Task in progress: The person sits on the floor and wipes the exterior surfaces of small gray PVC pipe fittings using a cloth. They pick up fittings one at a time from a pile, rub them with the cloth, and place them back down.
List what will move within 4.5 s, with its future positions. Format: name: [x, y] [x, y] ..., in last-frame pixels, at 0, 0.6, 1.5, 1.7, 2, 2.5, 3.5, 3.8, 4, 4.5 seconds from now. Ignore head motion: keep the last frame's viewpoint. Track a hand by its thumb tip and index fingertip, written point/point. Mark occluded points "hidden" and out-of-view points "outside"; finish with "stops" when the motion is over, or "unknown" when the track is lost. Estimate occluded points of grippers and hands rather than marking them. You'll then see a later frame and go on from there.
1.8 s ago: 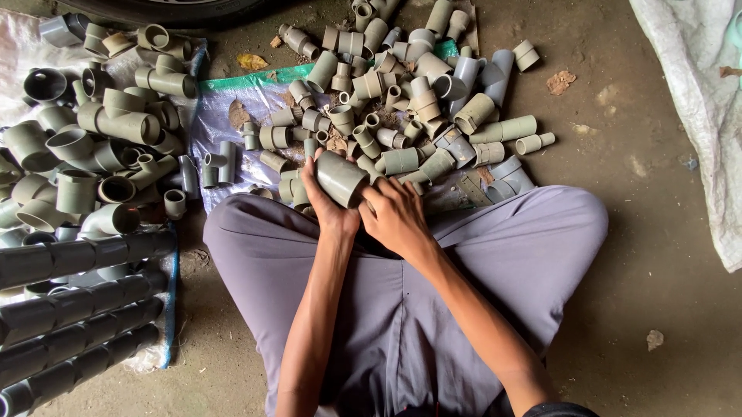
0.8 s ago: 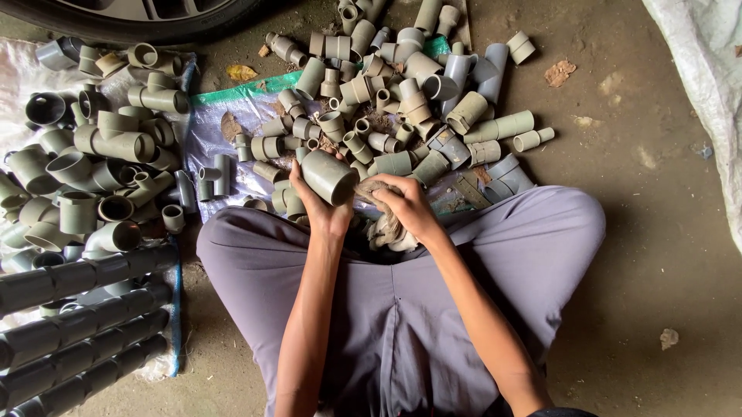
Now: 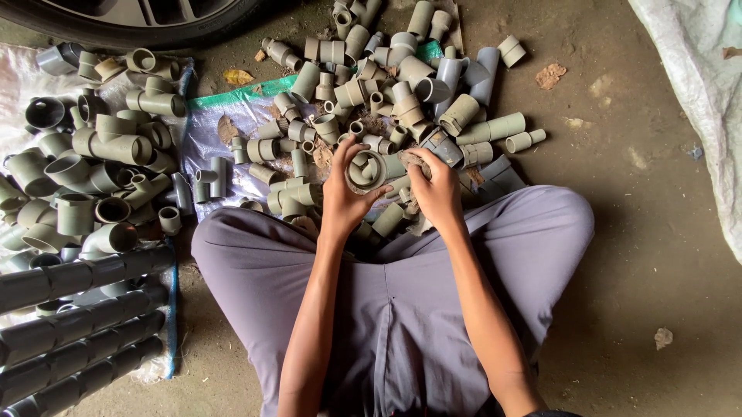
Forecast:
gray PVC pipe coupling: [365, 171] [327, 160] [326, 160] [317, 177] [318, 192] [323, 190] [317, 204] [321, 196] [330, 196] [342, 198]
dirty beige cloth: [415, 171] [397, 215] [419, 182] [419, 189] [402, 175] [356, 218] [374, 236] [374, 213] [375, 207] [375, 213]
left hand: [394, 189]/[349, 132] [291, 157]/[328, 151] [291, 158]/[321, 146] [283, 173]/[315, 143] [281, 191]/[320, 142] [289, 198]/[297, 140] [269, 178]/[290, 145] [265, 178]/[287, 150] [271, 179]/[293, 151] [284, 187]/[313, 156]
right hand: [412, 169]/[402, 157] [419, 150]/[423, 179] [396, 180]/[395, 159] [398, 181]/[396, 153] [403, 160]/[417, 116] [363, 219]/[341, 206] [363, 226]/[347, 214] [376, 181]/[366, 175] [374, 186]/[369, 178] [376, 188]/[370, 181]

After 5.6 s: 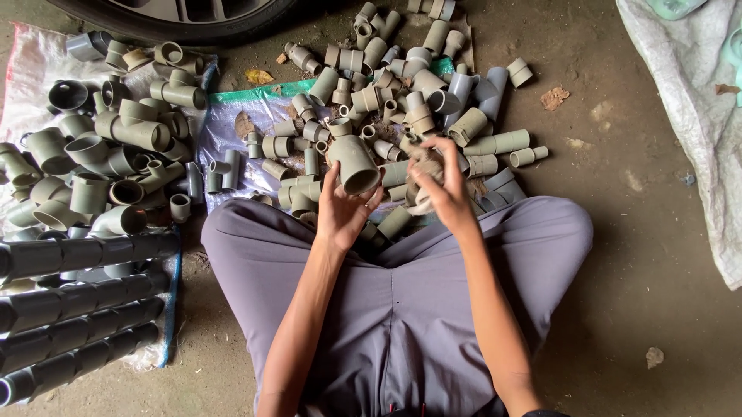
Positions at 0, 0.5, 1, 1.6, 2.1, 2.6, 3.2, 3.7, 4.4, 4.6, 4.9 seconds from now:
gray PVC pipe coupling: [352, 164] [364, 167] [353, 168] [348, 171] [356, 167] [357, 163] [354, 165] [334, 152] [337, 157] [338, 159] [332, 175]
dirty beige cloth: [424, 180] [405, 179] [386, 190] [383, 222] [373, 221] [379, 230] [375, 239] [383, 212] [404, 171] [411, 167] [405, 171]
left hand: [336, 162]/[367, 166] [358, 168]/[372, 166] [350, 164]/[356, 166] [348, 176]/[350, 152] [347, 165]/[355, 159] [355, 165]/[344, 140] [356, 171]/[342, 143] [337, 155]/[310, 139] [315, 149]/[348, 145] [318, 151]/[354, 148] [308, 169]/[348, 158]
right hand: [410, 172]/[416, 148] [391, 179]/[389, 170] [386, 192]/[375, 172] [376, 206]/[369, 196] [365, 198]/[358, 193] [376, 195]/[383, 212] [399, 182]/[398, 207] [409, 174]/[404, 184] [397, 180]/[403, 164] [404, 178]/[418, 159] [395, 181]/[400, 172]

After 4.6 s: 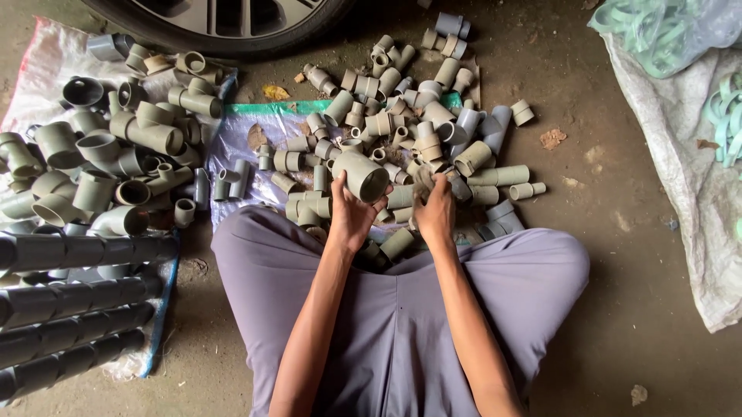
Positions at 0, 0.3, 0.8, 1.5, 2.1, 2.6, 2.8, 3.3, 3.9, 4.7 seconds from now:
gray PVC pipe coupling: [361, 176] [353, 191] [347, 179] [381, 188] [378, 190] [342, 169] [345, 175] [367, 178] [386, 182] [384, 193]
dirty beige cloth: [422, 190] [416, 193] [403, 208] [403, 219] [399, 250] [406, 219] [393, 204] [389, 217] [397, 227] [427, 172]
left hand: [343, 167]/[375, 167] [331, 183]/[370, 176] [334, 174]/[346, 172] [384, 186]/[372, 170] [366, 205]/[367, 162] [319, 170]/[354, 166] [321, 170]/[358, 172] [344, 171]/[377, 170] [382, 187]/[378, 162] [386, 183]/[389, 178]
right hand: [415, 199]/[430, 183] [406, 202]/[411, 193] [398, 200]/[399, 185] [394, 215]/[393, 217] [415, 222]/[396, 219] [422, 209]/[412, 195] [397, 219]/[394, 185] [387, 220]/[377, 197] [390, 217]/[391, 225] [413, 188]/[397, 175]

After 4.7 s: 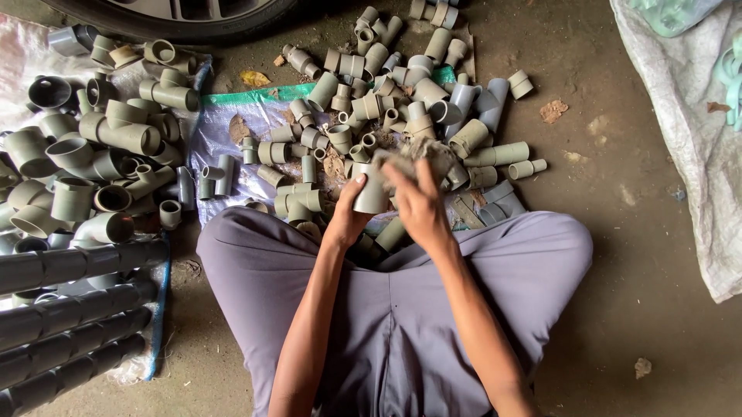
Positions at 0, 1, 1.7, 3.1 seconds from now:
gray PVC pipe coupling: [371, 188] [379, 191] [370, 188] [199, 192]
dirty beige cloth: [415, 166] [390, 215] [399, 221] [423, 204]
left hand: [373, 178]/[376, 170] [393, 188]/[381, 177] [391, 201]/[365, 165] [227, 201]/[170, 177]
right hand: [401, 183]/[383, 170] [408, 186]/[396, 163] [417, 195]/[402, 163] [439, 194]/[422, 170]

